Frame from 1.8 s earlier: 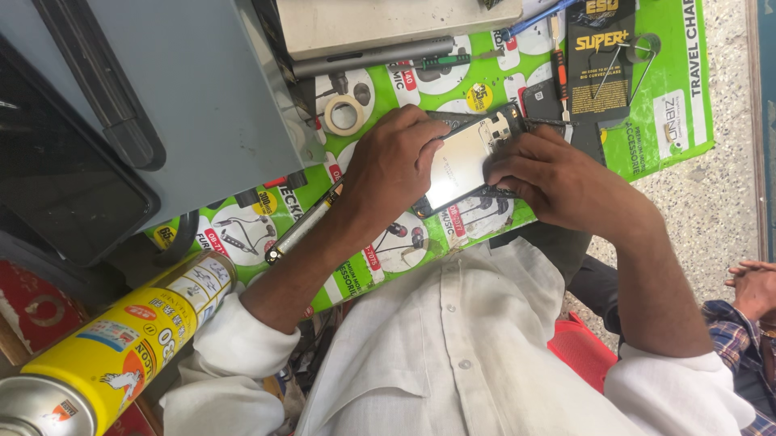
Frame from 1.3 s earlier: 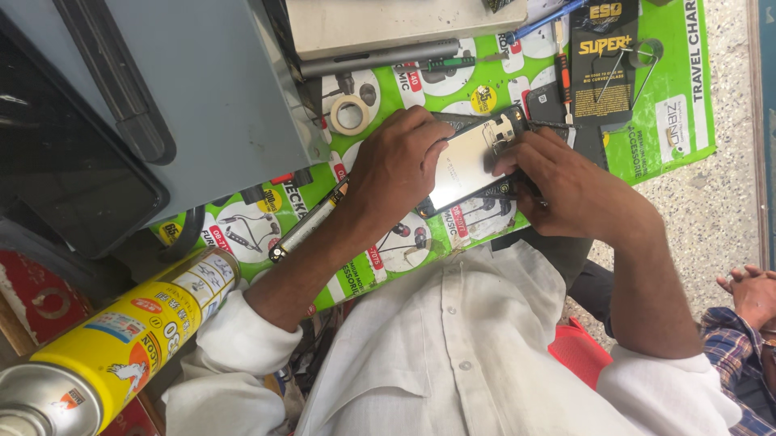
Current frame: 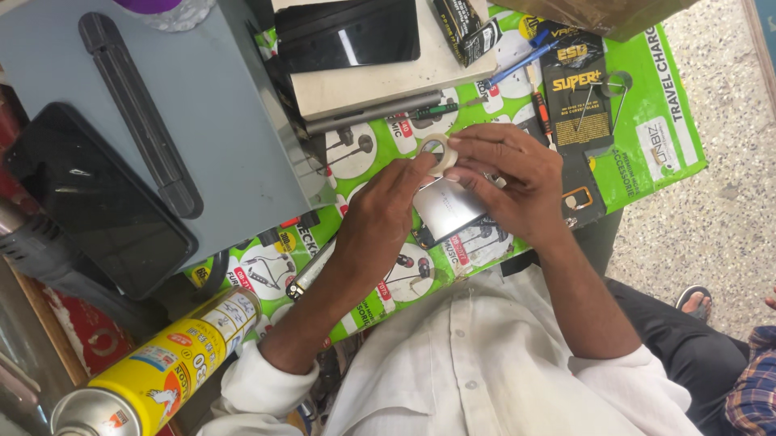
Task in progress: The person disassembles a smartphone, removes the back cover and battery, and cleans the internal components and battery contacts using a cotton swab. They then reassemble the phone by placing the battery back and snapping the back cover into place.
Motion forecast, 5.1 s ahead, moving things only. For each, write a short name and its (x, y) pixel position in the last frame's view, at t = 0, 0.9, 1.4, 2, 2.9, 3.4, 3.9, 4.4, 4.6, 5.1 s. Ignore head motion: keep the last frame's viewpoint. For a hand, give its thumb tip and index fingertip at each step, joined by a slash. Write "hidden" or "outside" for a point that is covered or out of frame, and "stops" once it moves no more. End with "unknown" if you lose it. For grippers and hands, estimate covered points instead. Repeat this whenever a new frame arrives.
roll of white tape: (436, 154) (414, 187) (395, 187) (408, 185) (392, 158) (380, 149) stops
phone frame with silver plate: (456, 201) (456, 201) (456, 201) (456, 201) (456, 201) (466, 189) (449, 171) (432, 196) (429, 196) (434, 187)
short strip of tape: hidden hidden hidden (443, 173) (511, 136) (510, 121) (530, 120) (504, 138) (490, 141) (454, 147)
left hand: (405, 196)/(429, 155) (443, 186)/(422, 167) (419, 174)/(420, 178) (432, 177)/(426, 171) (404, 157)/(394, 111) (447, 184)/(433, 151) (441, 175)/(421, 139) (450, 180)/(424, 174) (450, 184)/(424, 181) (447, 179)/(423, 193)
right hand: (453, 173)/(454, 142) (471, 169)/(468, 165) (465, 183)/(466, 160) (459, 167)/(468, 169) (517, 148)/(539, 118) (502, 146)/(513, 112) (516, 151)/(545, 115) (486, 173)/(515, 138) (489, 172)/(501, 148) (470, 140)/(475, 149)

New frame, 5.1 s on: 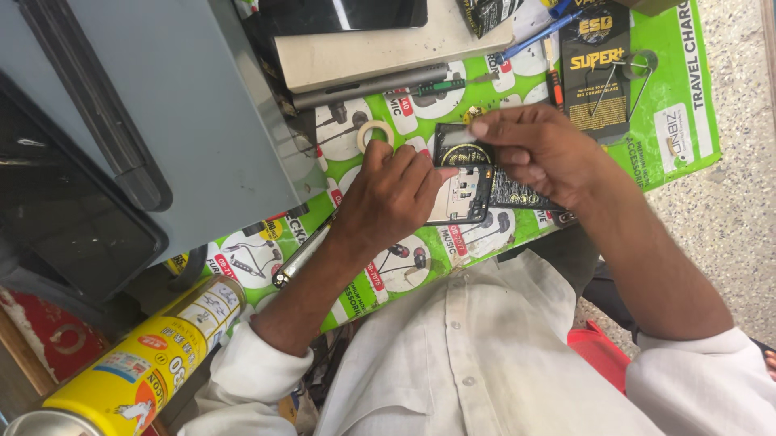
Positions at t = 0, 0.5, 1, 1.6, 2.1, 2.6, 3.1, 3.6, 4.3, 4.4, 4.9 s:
roll of white tape: (376, 137) (376, 137) (376, 137) (376, 137) (376, 137) (376, 137) (372, 138) (367, 140) (457, 169) (457, 173) (410, 187)
phone frame with silver plate: (441, 195) (449, 189) (449, 188) (450, 190) (444, 202) (437, 201) (457, 176) (457, 181) (482, 177) stops
short strip of tape: (458, 134) (449, 161) (445, 164) hidden hidden hidden hidden hidden hidden hidden hidden
left hand: (450, 173)/(422, 188) (453, 173)/(425, 190) (452, 171)/(427, 185) (447, 177)/(442, 170) (447, 176)/(439, 166) (456, 182)/(423, 153) (370, 177)/(377, 138) (364, 178)/(362, 142) (441, 199)/(455, 175) (451, 208)/(449, 182) (440, 184)/(434, 170)
right hand: (477, 128)/(482, 138) (459, 156)/(466, 164) (455, 165)/(464, 167) (480, 148)/(482, 134) (478, 190)/(460, 168) (500, 173)/(512, 141) (512, 133)/(531, 106) (518, 146)/(533, 121) (485, 158)/(480, 151) (485, 158)/(483, 155) (477, 164)/(482, 160)

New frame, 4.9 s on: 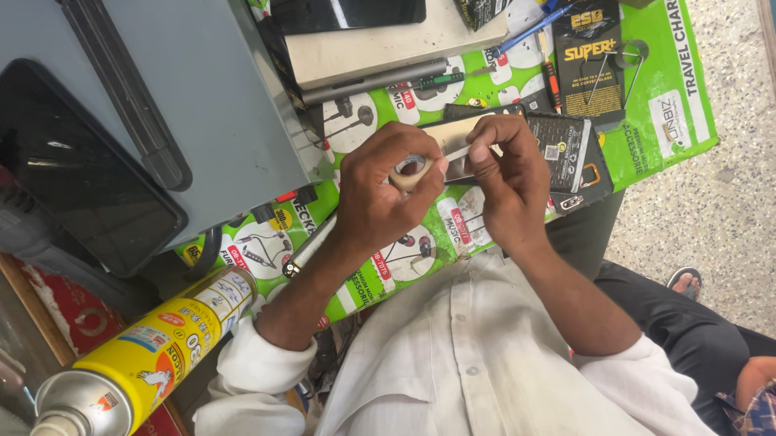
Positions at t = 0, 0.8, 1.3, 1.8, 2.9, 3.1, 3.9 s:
roll of white tape: (410, 170) (387, 139) (375, 121) stops
phone frame with silver plate: (458, 138) (458, 138) (480, 132) (480, 131) (477, 121) stops
short strip of tape: (457, 154) (576, 130) (515, 200) (506, 193) (490, 182) (492, 182) (500, 191)
left hand: (438, 166)/(432, 152) (409, 119)/(390, 73) (471, 191)/(477, 176) (465, 184)/(477, 169) (453, 189)/(482, 166) stops
right hand: (474, 148)/(479, 144) (593, 143)/(596, 147) (521, 206)/(525, 199) (519, 203)/(524, 196) (494, 187)/(508, 182) (495, 187)/(512, 181) (497, 196)/(516, 190)

